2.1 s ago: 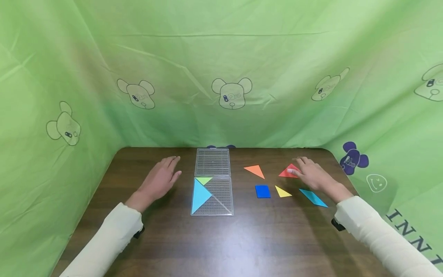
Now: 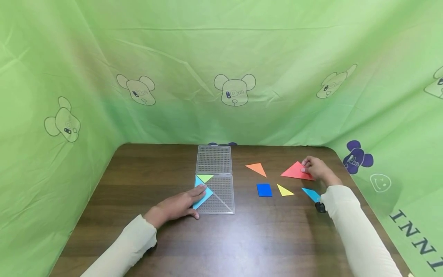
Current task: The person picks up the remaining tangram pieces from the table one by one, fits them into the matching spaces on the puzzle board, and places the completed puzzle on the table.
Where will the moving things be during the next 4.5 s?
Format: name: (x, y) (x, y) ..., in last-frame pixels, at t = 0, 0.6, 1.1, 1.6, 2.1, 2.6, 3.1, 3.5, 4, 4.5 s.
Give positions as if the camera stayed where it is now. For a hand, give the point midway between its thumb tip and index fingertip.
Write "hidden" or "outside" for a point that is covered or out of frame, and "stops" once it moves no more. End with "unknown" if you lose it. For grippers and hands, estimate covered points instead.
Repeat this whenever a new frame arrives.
large red triangle tangram piece: (298, 172) (295, 167) (286, 167) (270, 172) (257, 177) (243, 181) (232, 188) (225, 194) (219, 202) (216, 205)
right hand: (309, 168) (306, 165) (296, 165) (280, 170) (265, 175) (251, 178) (240, 184) (233, 190) (226, 198) (223, 203)

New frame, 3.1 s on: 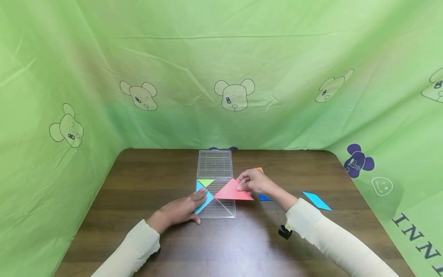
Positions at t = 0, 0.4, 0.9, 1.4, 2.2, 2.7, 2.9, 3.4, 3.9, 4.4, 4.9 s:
large red triangle tangram piece: (233, 192) (226, 198) (220, 207) (217, 209) stops
right hand: (241, 188) (233, 194) (227, 202) (224, 207) stops

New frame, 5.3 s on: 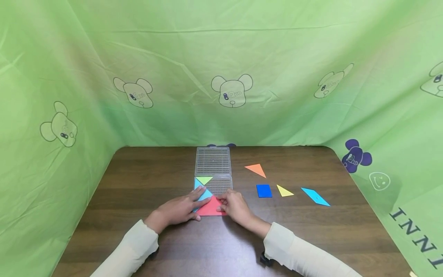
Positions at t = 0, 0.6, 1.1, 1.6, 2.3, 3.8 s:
teal parallelogram tangram piece: (316, 197) (314, 196) (312, 196) (315, 197) (304, 187) (251, 174)
right hand: (221, 205) (285, 186) (313, 194) (317, 194) (307, 182) (257, 168)

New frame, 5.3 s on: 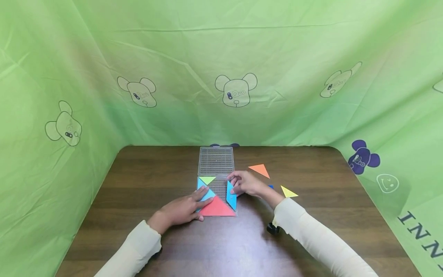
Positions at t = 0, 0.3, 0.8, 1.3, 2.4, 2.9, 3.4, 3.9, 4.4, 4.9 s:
right hand: (233, 188) (233, 189) (232, 190) (232, 192) (231, 193) (231, 193) (248, 187) (270, 191) (272, 193) (275, 188)

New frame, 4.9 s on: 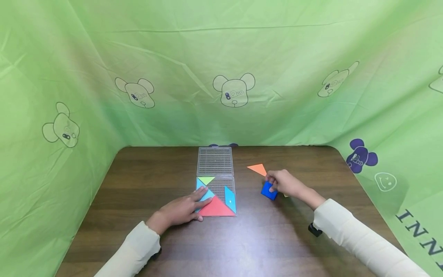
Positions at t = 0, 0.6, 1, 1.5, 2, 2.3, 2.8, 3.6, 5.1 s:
dark blue square tangram piece: (269, 191) (266, 181) (260, 174) (252, 171) (241, 167) (236, 167) (229, 169) (217, 183) (215, 185)
right hand: (274, 188) (273, 179) (268, 173) (260, 168) (249, 165) (244, 164) (235, 165) (222, 180) (220, 181)

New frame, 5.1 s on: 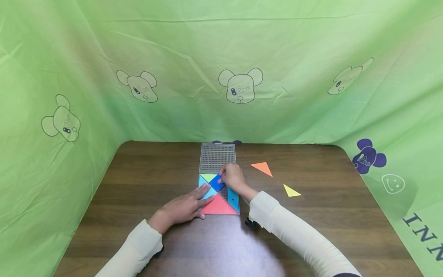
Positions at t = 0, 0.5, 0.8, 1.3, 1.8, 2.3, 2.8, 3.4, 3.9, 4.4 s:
small yellow triangle tangram piece: (291, 192) (291, 192) (291, 192) (290, 191) (289, 190) (290, 189) (289, 187) (280, 174) (270, 167) (258, 162)
right hand: (223, 179) (223, 179) (225, 178) (270, 182) (292, 191) (294, 193) (294, 186) (286, 174) (277, 167) (264, 163)

